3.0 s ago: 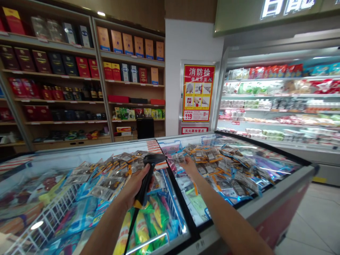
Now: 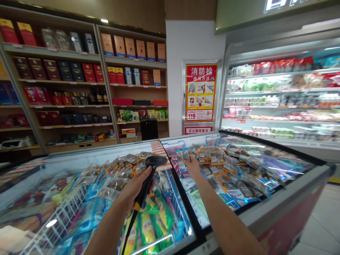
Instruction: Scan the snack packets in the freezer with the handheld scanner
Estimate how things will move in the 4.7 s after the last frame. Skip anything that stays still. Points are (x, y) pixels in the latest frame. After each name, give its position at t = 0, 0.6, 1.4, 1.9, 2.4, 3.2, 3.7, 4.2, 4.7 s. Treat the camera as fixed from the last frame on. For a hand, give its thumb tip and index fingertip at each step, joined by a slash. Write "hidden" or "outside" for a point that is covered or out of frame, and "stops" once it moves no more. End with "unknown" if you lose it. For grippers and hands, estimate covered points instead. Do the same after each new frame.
black and yellow handheld barcode scanner: (149, 177) (150, 176) (95, 208) (96, 215) (145, 184) (145, 181) (122, 189) (75, 209) (104, 195)
clear snack packet with brown contents: hidden hidden (161, 186) (154, 181) (185, 165) (194, 161) (199, 159) hidden hidden
left hand: (153, 167)/(154, 178) (152, 167)/(155, 176) (99, 195)/(103, 207) (101, 199)/(104, 213) (145, 174)/(150, 185) (146, 172)/(150, 181) (120, 176)/(131, 185) (69, 195)/(89, 200) (102, 183)/(114, 188)
right hand: (184, 160)/(183, 158) (189, 160)/(188, 158) (165, 177)/(168, 177) (154, 177)/(155, 179) (190, 157)/(189, 156) unknown

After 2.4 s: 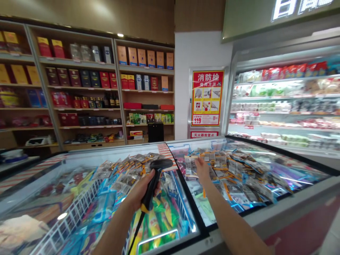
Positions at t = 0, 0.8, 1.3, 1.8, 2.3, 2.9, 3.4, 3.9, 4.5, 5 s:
black and yellow handheld barcode scanner: (155, 179) (155, 177) (135, 182) (99, 194) (121, 186) (150, 172) (147, 175) (149, 175) stops
clear snack packet with brown contents: (191, 166) (199, 163) (205, 161) hidden hidden hidden hidden hidden hidden hidden
clear snack packet with orange trim: hidden hidden hidden hidden hidden (170, 166) (179, 162) (182, 175) (181, 175) (177, 172)
left hand: (155, 170)/(159, 180) (156, 168)/(159, 177) (134, 170)/(142, 179) (95, 182)/(109, 189) (120, 175)/(129, 181) (150, 161)/(155, 169) (147, 165)/(152, 175) (150, 166)/(154, 175) (152, 167)/(156, 177) (153, 167)/(156, 177)

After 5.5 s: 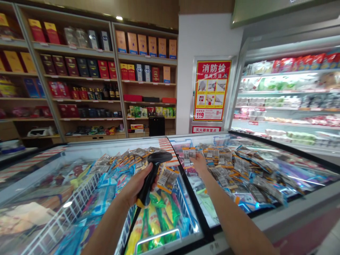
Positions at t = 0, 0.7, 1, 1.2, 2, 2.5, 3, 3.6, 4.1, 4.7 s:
clear snack packet with orange trim: (189, 156) (188, 157) (201, 154) (207, 153) (210, 152) hidden hidden hidden hidden hidden
orange-edged snack packet: (167, 179) (167, 179) (167, 179) (167, 179) (167, 179) (166, 179) (180, 168) (193, 156) stops

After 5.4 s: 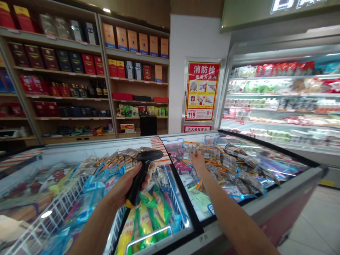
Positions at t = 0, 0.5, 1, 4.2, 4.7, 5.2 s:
black and yellow handheld barcode scanner: (141, 174) (140, 174) (134, 174) (138, 175) (136, 176) (127, 173)
orange-edged snack packet: (191, 151) (221, 148) (210, 153) hidden hidden hidden
clear snack packet with brown contents: hidden hidden (146, 173) (179, 153) hidden hidden
left hand: (144, 164)/(148, 173) (143, 164)/(147, 172) (138, 163)/(138, 174) (140, 163)/(144, 174) (137, 163)/(141, 174) (125, 160)/(132, 170)
right hand: (191, 154)/(189, 152) (222, 148)/(226, 144) (215, 147)/(217, 146) (177, 154)/(180, 152) unknown

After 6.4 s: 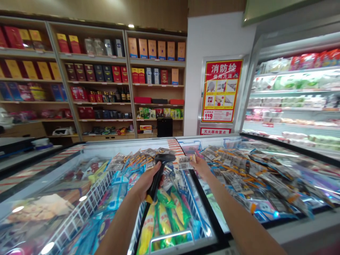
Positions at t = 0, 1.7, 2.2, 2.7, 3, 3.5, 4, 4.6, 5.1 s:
black and yellow handheld barcode scanner: (158, 174) (152, 169) (148, 168) (149, 169) (155, 172) (160, 174) (162, 175) (162, 173) (161, 172)
clear snack packet with white label: (186, 162) (217, 152) hidden hidden hidden hidden hidden hidden hidden
small silvery snack packet: hidden hidden hidden hidden (179, 165) (190, 158) (188, 156) stops
left hand: (161, 162)/(163, 172) (153, 160)/(157, 167) (150, 158)/(154, 166) (151, 159)/(154, 167) (158, 161)/(160, 171) (162, 163)/(164, 173) (164, 164)/(168, 173) (162, 163)/(167, 172) (162, 162)/(167, 170)
right hand: (190, 163)/(189, 158) (222, 152)/(221, 147) (188, 153)/(186, 149) (171, 160)/(167, 159) (181, 165)/(182, 165) (190, 161)/(191, 159) (190, 161)/(190, 158) stops

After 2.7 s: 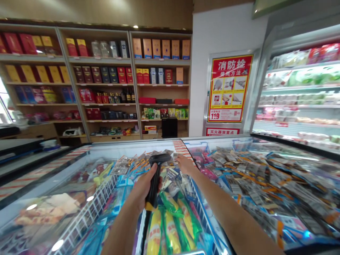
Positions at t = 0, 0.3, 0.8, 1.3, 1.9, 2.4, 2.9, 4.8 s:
black and yellow handheld barcode scanner: (155, 176) (161, 180) (168, 183) (170, 184) (170, 181) (169, 180) (159, 177) (155, 175)
small silvery snack packet: hidden (186, 169) (198, 162) (197, 160) (196, 160) (195, 161) (222, 148) hidden
left hand: (157, 165)/(161, 174) (165, 168)/(167, 179) (169, 170)/(172, 181) (172, 171)/(176, 182) (170, 170)/(175, 180) (169, 169)/(176, 178) (161, 166)/(164, 175) (154, 163)/(161, 172)
right hand: (178, 164)/(174, 163) (189, 170)/(190, 169) (199, 166)/(199, 163) (199, 166)/(199, 162) (199, 166)/(197, 161) (198, 167)/(196, 162) (226, 151)/(230, 144) (174, 167)/(175, 170)

